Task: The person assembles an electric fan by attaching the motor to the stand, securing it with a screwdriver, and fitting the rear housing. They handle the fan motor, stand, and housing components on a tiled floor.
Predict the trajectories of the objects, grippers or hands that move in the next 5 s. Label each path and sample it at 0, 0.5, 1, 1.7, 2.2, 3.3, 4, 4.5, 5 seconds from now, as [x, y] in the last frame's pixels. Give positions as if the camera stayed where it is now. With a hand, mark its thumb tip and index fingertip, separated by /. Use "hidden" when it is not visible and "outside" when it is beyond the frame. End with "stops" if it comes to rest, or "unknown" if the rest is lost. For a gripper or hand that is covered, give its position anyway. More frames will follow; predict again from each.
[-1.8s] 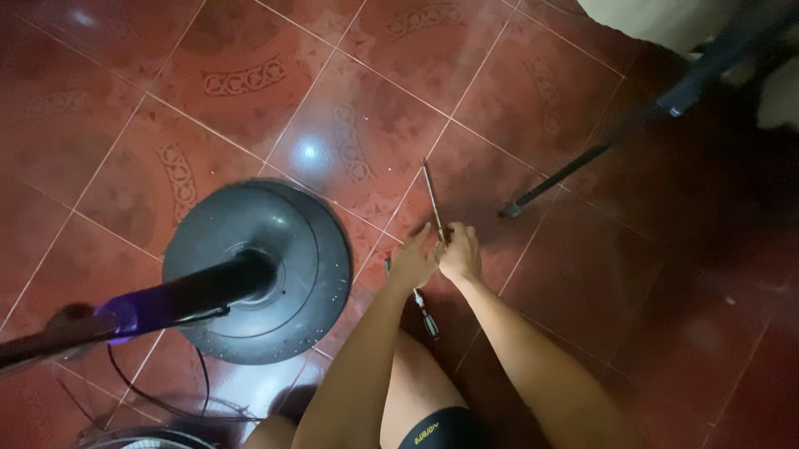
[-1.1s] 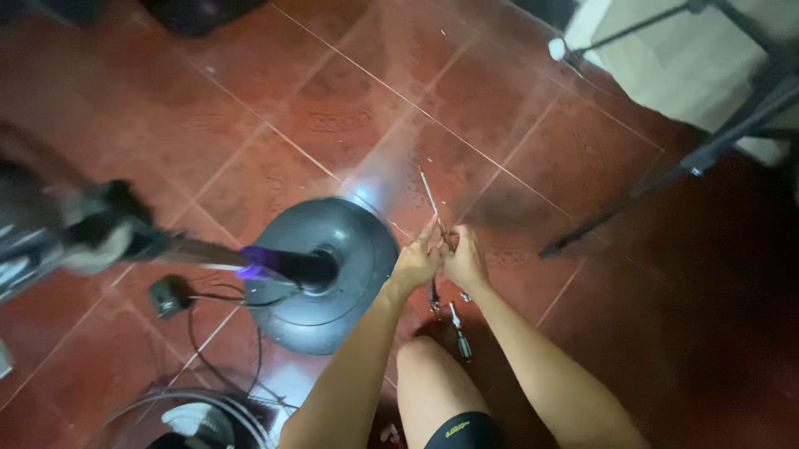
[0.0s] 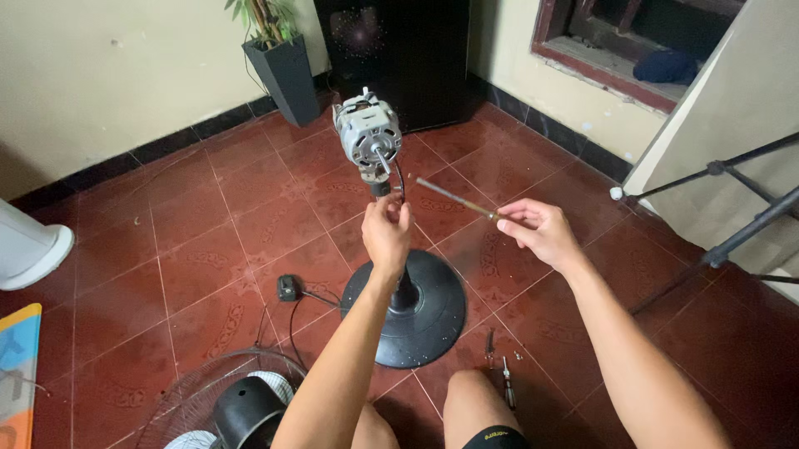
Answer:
long screwdriver with amber handle: [472, 206] [445, 192] [463, 206] [463, 207] [464, 189] [467, 185] [476, 182] [472, 182] [467, 187]
left hand: [407, 206]/[397, 197] [433, 205]/[410, 177] [384, 192]/[353, 173] [387, 190]/[370, 173] [390, 198]/[377, 173] [392, 195]/[377, 173] [395, 194]/[382, 173] stops
right hand: [502, 226]/[500, 216] [467, 214]/[462, 211] [502, 221]/[494, 209] [500, 220]/[493, 208] [516, 191]/[510, 180] [523, 174]/[519, 167] [528, 168]/[533, 165] [523, 178]/[525, 167] [527, 174]/[525, 170]

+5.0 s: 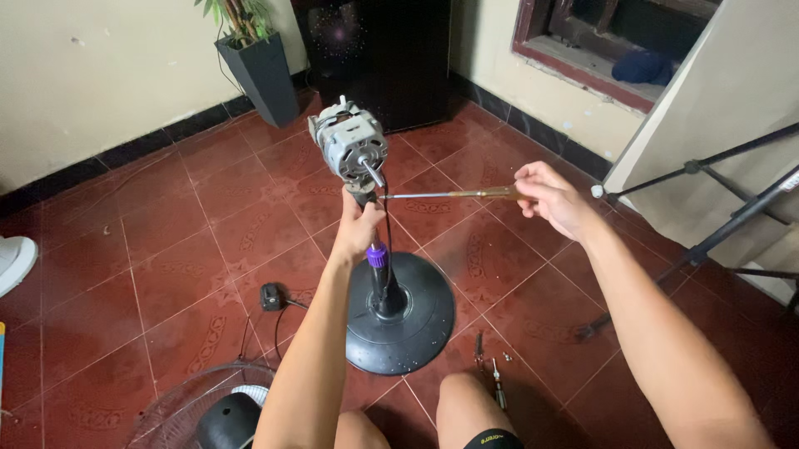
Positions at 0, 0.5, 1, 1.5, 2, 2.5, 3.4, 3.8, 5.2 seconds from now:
right hand: [519, 181]/[516, 176] [525, 174]/[518, 180] [520, 182]/[520, 182] [517, 189]/[517, 176] [519, 184]/[515, 183] [517, 182]/[509, 191] [511, 186]/[503, 185] [506, 194]/[498, 196] [504, 194]/[500, 195]

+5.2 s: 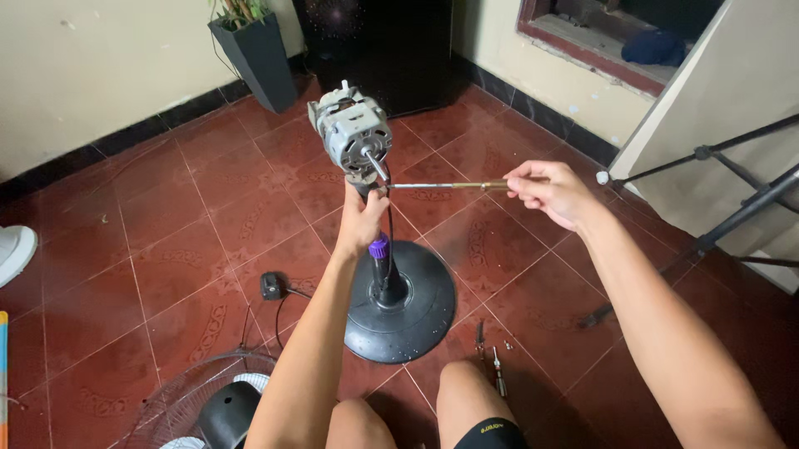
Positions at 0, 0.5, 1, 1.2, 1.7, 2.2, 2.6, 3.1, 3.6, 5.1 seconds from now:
long screwdriver with amber handle: [464, 186] [465, 187] [464, 182] [464, 182] [467, 179] [466, 179] [467, 178] [463, 176] [462, 177] [506, 248]
left hand: [384, 195]/[375, 172] [385, 193]/[374, 171] [385, 193]/[376, 173] [382, 188]/[371, 166] [384, 185]/[373, 165] [383, 187]/[373, 167] [383, 185]/[373, 165] [382, 188]/[371, 166] [383, 190]/[370, 167] [355, 169]/[367, 169]
right hand: [515, 184]/[510, 185] [516, 184]/[510, 181] [513, 172]/[508, 176] [513, 173]/[507, 176] [515, 179]/[508, 174] [516, 168]/[511, 179] [515, 173]/[510, 174] [516, 174]/[511, 172] [516, 165]/[513, 175] [539, 250]/[533, 249]

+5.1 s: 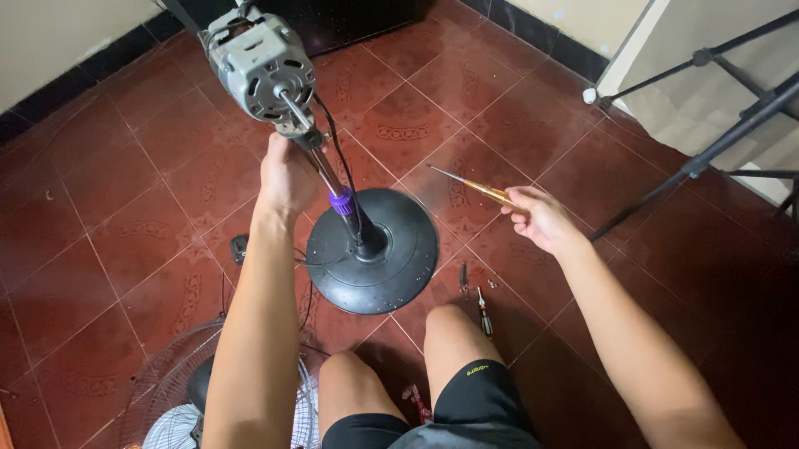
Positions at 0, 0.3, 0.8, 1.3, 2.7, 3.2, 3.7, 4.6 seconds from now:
long screwdriver with amber handle: [481, 188] [473, 191] [459, 180] [460, 199] [460, 230] stops
left hand: [286, 123]/[301, 122] [299, 128]/[312, 121] [472, 202]/[461, 169] [468, 201]/[464, 175] [444, 239]/[443, 221] [418, 259]/[413, 243] [344, 298]/[327, 270] [206, 370]/[169, 352]
right hand: [513, 193]/[507, 192] [506, 201]/[498, 198] [484, 204]/[479, 191] [471, 206]/[472, 196] [479, 223]/[482, 217] [454, 228]/[455, 223] [372, 261]/[371, 254] [226, 352]/[222, 342]

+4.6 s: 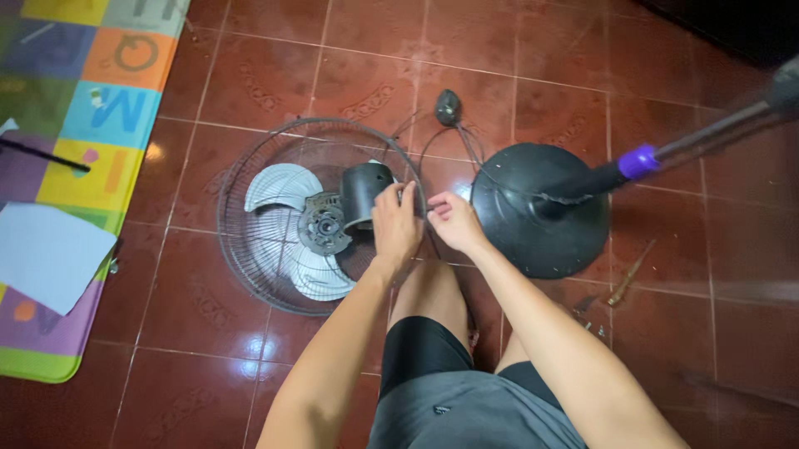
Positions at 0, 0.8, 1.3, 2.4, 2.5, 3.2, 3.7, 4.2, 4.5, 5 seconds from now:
black plastic rear motor housing: [366, 196] [375, 198] [385, 173] outside outside outside outside outside outside outside
left hand: [416, 217]/[408, 181] [349, 206]/[347, 205] [362, 192]/[355, 187] outside outside outside outside outside outside outside
right hand: [430, 214]/[432, 203] [401, 217]/[407, 205] [418, 198]/[426, 186] outside outside outside outside outside outside outside

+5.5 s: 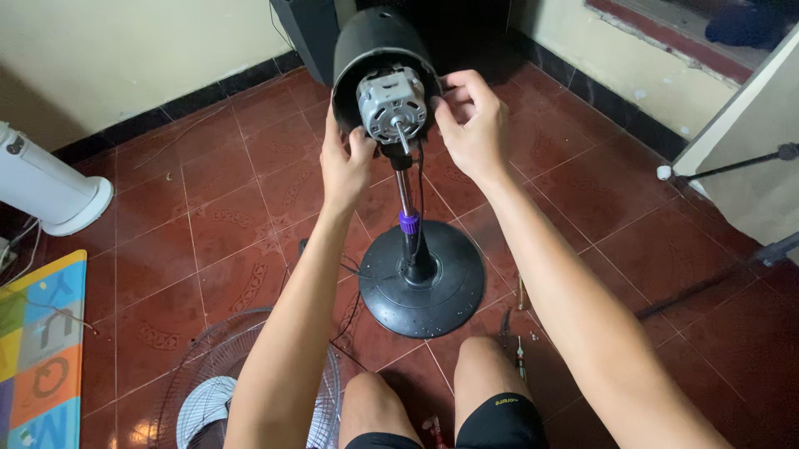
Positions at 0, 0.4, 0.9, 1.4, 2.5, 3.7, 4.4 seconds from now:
left hand: [363, 133]/[337, 87] [365, 144]/[333, 101] [368, 144]/[329, 98] [370, 147]/[324, 101] [369, 147]/[320, 101] [354, 149]/[330, 110] [356, 151]/[333, 113]
right hand: [435, 99]/[440, 87] [439, 107]/[448, 95] [439, 114]/[447, 94] [439, 117]/[451, 95] [439, 119]/[461, 82] [432, 132]/[444, 116] [421, 172]/[423, 168]

